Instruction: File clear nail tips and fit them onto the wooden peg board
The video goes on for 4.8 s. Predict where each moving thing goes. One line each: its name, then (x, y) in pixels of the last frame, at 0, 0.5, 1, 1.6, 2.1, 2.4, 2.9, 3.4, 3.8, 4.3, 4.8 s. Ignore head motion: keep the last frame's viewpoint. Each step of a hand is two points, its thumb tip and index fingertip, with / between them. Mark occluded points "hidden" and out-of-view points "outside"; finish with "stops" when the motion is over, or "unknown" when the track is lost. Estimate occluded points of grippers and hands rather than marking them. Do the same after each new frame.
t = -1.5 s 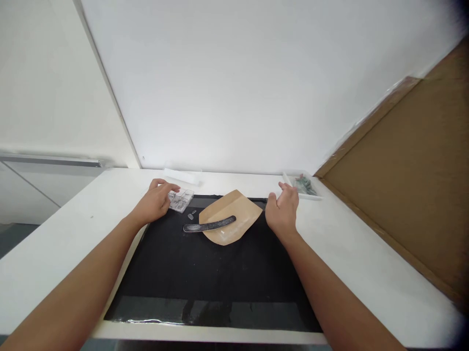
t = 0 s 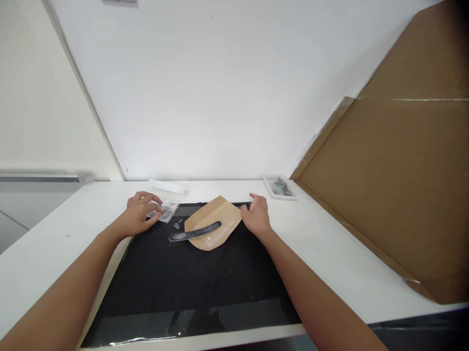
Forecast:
clear plastic bag of nail tips: (164, 209) (163, 210) (163, 210) (163, 211) (163, 211) (163, 210) (161, 211) (165, 214) (154, 204) stops
clear nail tip: hidden hidden hidden hidden hidden hidden hidden (176, 205) (197, 218) (201, 222) (201, 224)
left hand: (159, 215)/(161, 215) (160, 214)/(160, 215) (158, 214)/(157, 216) (158, 215)/(158, 217) (158, 215)/(156, 217) (159, 214)/(157, 217) (159, 205)/(157, 206) (176, 202)/(174, 205) (194, 217)/(194, 218) (199, 225)/(198, 221) (201, 227)/(201, 224)
right hand: (244, 206)/(249, 195) (245, 206)/(248, 196) (244, 207)/(246, 198) (245, 207)/(246, 201) (245, 207)/(246, 201) (244, 207)/(246, 201) (245, 207)/(245, 201) (245, 201)/(242, 195) (205, 221)/(207, 215) (205, 224)/(203, 224) (205, 227)/(203, 227)

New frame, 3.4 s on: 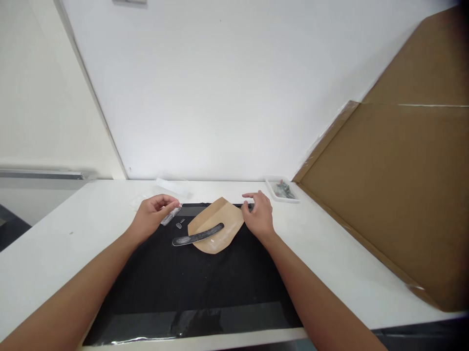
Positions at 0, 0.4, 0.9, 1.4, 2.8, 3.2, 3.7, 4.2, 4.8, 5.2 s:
clear plastic bag of nail tips: (169, 213) (159, 203) (159, 203) (159, 203) (159, 203) (159, 203) (159, 203) (162, 206) (165, 210) (164, 210)
clear nail tip: (180, 205) (200, 218) (204, 222) (205, 224) (207, 223) (206, 226) (205, 224) (220, 215) (220, 210) (218, 211)
left hand: (180, 202)/(177, 204) (197, 216)/(197, 218) (203, 225)/(201, 221) (205, 227)/(204, 224) (200, 229)/(209, 223) (198, 233)/(208, 226) (198, 231)/(205, 226) (175, 205)/(176, 205) (160, 208)/(161, 208) (157, 207)/(160, 207)
right hand: (247, 202)/(244, 196) (208, 222)/(210, 215) (208, 224)/(206, 224) (208, 227)/(206, 227) (209, 225)/(209, 227) (207, 229)/(207, 232) (208, 225)/(205, 227) (219, 213)/(223, 218) (220, 210)/(220, 210) (219, 212)/(217, 213)

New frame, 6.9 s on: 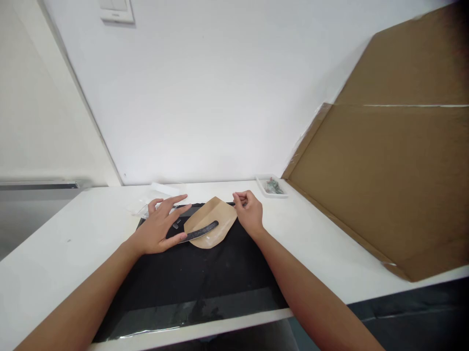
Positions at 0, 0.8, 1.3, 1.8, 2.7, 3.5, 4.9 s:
black curved nail file: (196, 233) (196, 233) (196, 233) (196, 233) (196, 233) (196, 233) (199, 206)
clear nail tip: (234, 194) (234, 195) (234, 195) (234, 195) (234, 196) (234, 196) (217, 206)
left hand: (184, 232)/(192, 207) (175, 214)/(169, 188) (176, 214)/(168, 189) (188, 239)/(193, 227) (189, 252)/(192, 239) (187, 243)/(191, 235) (189, 213)/(191, 209)
right hand: (234, 193)/(236, 197) (234, 194)/(236, 198) (234, 195)/(236, 199) (235, 195)/(236, 198) (234, 196)/(236, 199) (233, 196)/(235, 199) (219, 207)/(219, 210)

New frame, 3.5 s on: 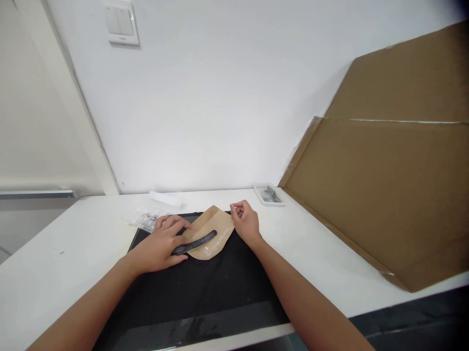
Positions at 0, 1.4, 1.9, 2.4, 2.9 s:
black curved nail file: (194, 244) (197, 215) (195, 218) (197, 223) (199, 223)
clear nail tip: (232, 205) (215, 215) (218, 213) (214, 215) (213, 216)
left hand: (185, 253)/(189, 245) (187, 222)/(189, 219) (189, 224)/(190, 229) (192, 231)/(200, 227) (193, 232)/(202, 228)
right hand: (231, 205)/(233, 209) (217, 217)/(217, 220) (219, 214)/(220, 216) (216, 216)/(217, 220) (214, 218)/(215, 223)

